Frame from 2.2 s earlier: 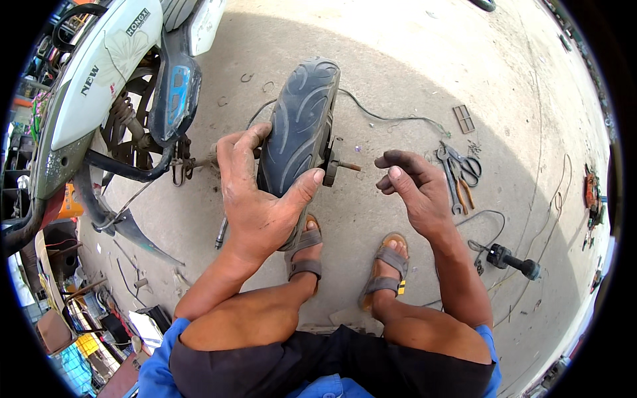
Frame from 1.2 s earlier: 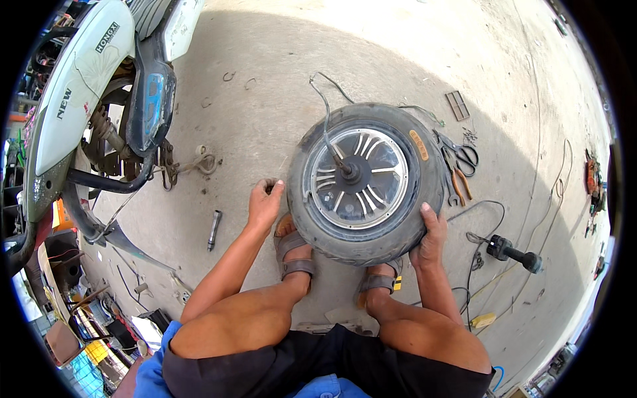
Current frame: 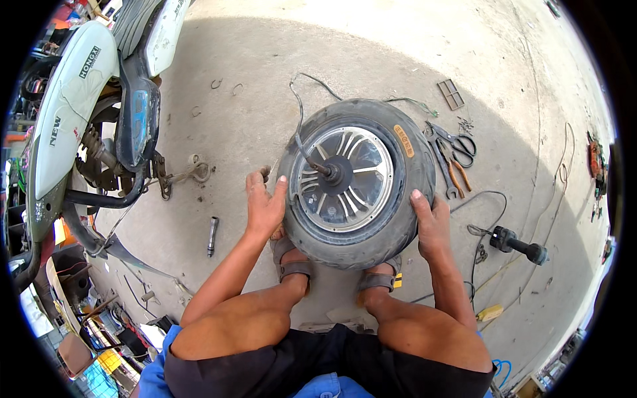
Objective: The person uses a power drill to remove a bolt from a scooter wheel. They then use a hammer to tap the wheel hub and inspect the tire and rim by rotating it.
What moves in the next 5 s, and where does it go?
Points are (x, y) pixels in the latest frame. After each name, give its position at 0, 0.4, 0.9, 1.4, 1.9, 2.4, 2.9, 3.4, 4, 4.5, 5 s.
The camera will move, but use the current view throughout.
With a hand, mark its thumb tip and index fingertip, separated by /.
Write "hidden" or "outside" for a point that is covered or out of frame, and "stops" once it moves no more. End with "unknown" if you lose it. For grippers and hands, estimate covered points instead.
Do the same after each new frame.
scooter hub-motor wheel with tire and cable: (352, 182) (327, 179) (285, 164) (258, 126) (258, 128) (254, 128) (267, 152) (316, 182) (350, 176) (365, 181) (358, 186)
left hand: (280, 178)/(266, 169) (254, 191)/(260, 173) (273, 189)/(229, 125) (211, 104)/(192, 74) (209, 104)/(191, 75) (221, 113)/(193, 77) (282, 180)/(232, 111) (264, 193)/(255, 168) (275, 167)/(276, 177) (284, 157)/(294, 170) (282, 155)/(294, 171)
right hand: (412, 193)/(410, 193) (399, 182)/(376, 178) (405, 172)/(380, 172) (387, 227)/(378, 226) (387, 233)/(379, 232) (374, 220)/(368, 218) (379, 169)/(370, 154) (369, 194)/(390, 161) (407, 179)/(411, 172) (419, 182)/(431, 169) (422, 182)/(422, 180)

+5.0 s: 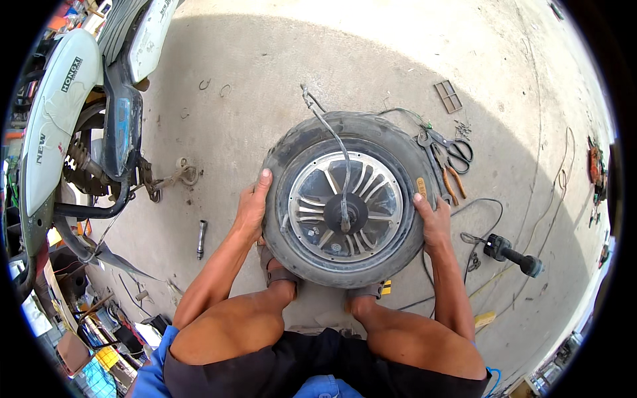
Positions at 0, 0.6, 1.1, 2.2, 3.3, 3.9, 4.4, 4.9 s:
scooter hub-motor wheel with tire and cable: (346, 201) (337, 198) (330, 203) (335, 193) (332, 203) stops
left hand: (266, 170)/(280, 182) (258, 167)/(268, 184) (250, 171)/(262, 189) (260, 163)/(267, 181) (255, 173)/(265, 189) (256, 175)/(265, 189) (261, 161)/(265, 180) (248, 165)/(262, 181)
right hand: (415, 198)/(416, 193) (403, 185)/(403, 188) (399, 184)/(401, 189) (400, 179)/(400, 185) (398, 186)/(400, 190) (396, 185)/(401, 190) (401, 176)/(403, 184) (412, 184)/(409, 188)

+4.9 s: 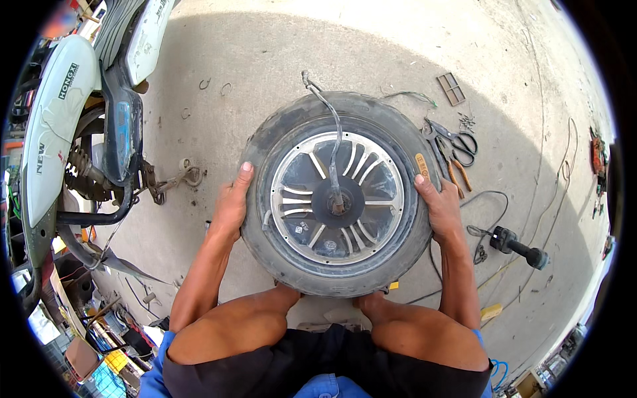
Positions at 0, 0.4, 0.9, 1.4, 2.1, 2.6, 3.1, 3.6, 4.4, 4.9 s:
scooter hub-motor wheel with tire and cable: (338, 195) (338, 187) (342, 190) (335, 193) (336, 187) (342, 181) (340, 187) (338, 195) (342, 190) (340, 185)
left hand: (250, 162)/(264, 178) (264, 162)/(272, 178) (256, 155)/(268, 175) (258, 162)/(269, 179) (262, 159)/(271, 173) (258, 150)/(269, 168) (263, 159)/(272, 174) stops
right hand: (416, 176)/(414, 181) (403, 173)/(406, 178) (419, 169)/(415, 174) (401, 172)/(404, 177) (400, 170)/(402, 174) (416, 167)/(417, 173) (403, 168)/(406, 175) (402, 175)/(407, 181) (406, 168)/(415, 175) (403, 169)/(409, 174)

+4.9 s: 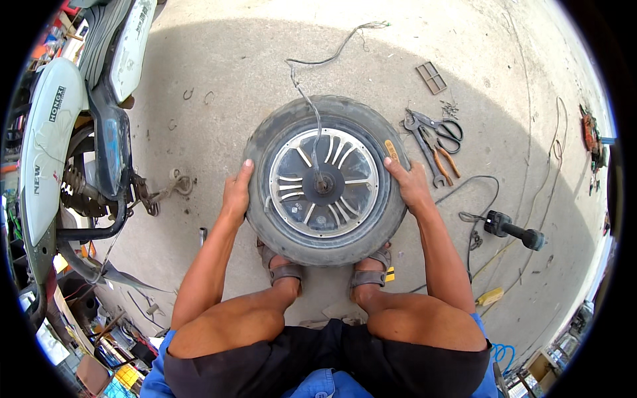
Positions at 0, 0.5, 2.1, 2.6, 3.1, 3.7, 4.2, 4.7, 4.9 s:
left hand: (249, 159)/(261, 172) (264, 167)/(261, 171) (271, 172)/(265, 168) (259, 168)/(253, 173) (272, 179)/(264, 179) (271, 175)/(264, 172) (270, 182)/(265, 180) (269, 179)/(263, 177) (265, 179)/(259, 177)
right hand: (386, 161)/(393, 165) (376, 170)/(399, 158) (377, 170)/(389, 160) (395, 152)/(408, 157) (383, 161)/(393, 164) (387, 160)/(395, 161) (388, 168)/(402, 167) (383, 162)/(394, 163) (382, 161)/(399, 153)

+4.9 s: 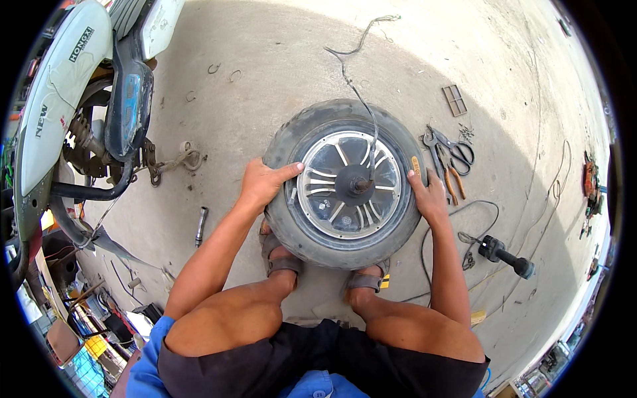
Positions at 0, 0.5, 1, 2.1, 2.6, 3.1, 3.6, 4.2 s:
scooter hub-motor wheel with tire and cable: (345, 184) (330, 188) (322, 192) (324, 197) (324, 203) (305, 196) (330, 191) (333, 176)
left hand: (301, 166)/(290, 163) (299, 166)/(278, 164) (281, 169)/(277, 171) (284, 166)/(283, 170) (280, 173)/(279, 181) (261, 174)/(259, 180) (270, 174)/(258, 166) (277, 180)/(280, 137)
right hand: (412, 170)/(424, 166) (393, 140)/(392, 138) (399, 230)/(397, 222) (373, 200)/(387, 170) (357, 206)/(384, 174) (344, 245)/(374, 207) (387, 241)/(400, 210) (398, 212)/(411, 181)

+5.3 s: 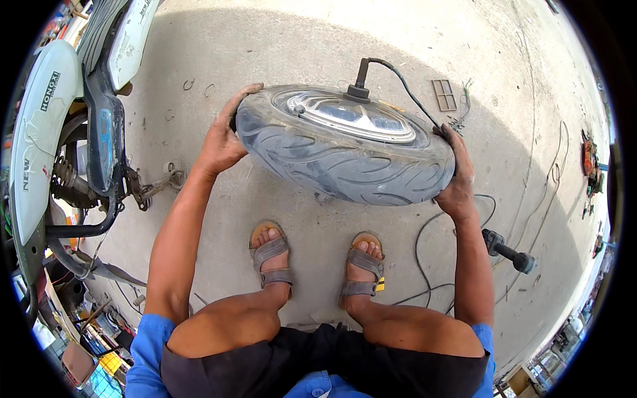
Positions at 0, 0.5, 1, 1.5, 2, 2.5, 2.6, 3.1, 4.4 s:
scooter hub-motor wheel with tire and cable: (346, 139) (353, 69) (341, 53) (320, 180) (318, 180) (318, 178) (315, 183) (318, 176) (318, 176)
left hand: (271, 136)/(259, 85) (269, 79)/(253, 39) (236, 42)/(242, 44) (251, 144)/(252, 162) (244, 152)/(250, 161) (241, 150)/(248, 161) (240, 154)/(247, 164) (238, 151)/(246, 164) (237, 149)/(246, 162)
right hand: (421, 167)/(443, 123) (421, 126)/(442, 86) (453, 91)/(445, 92) (395, 150)/(393, 164) (392, 146)/(392, 161) (391, 156)/(396, 164) (387, 159)/(394, 167) (396, 155)/(398, 165) (391, 152)/(397, 164)

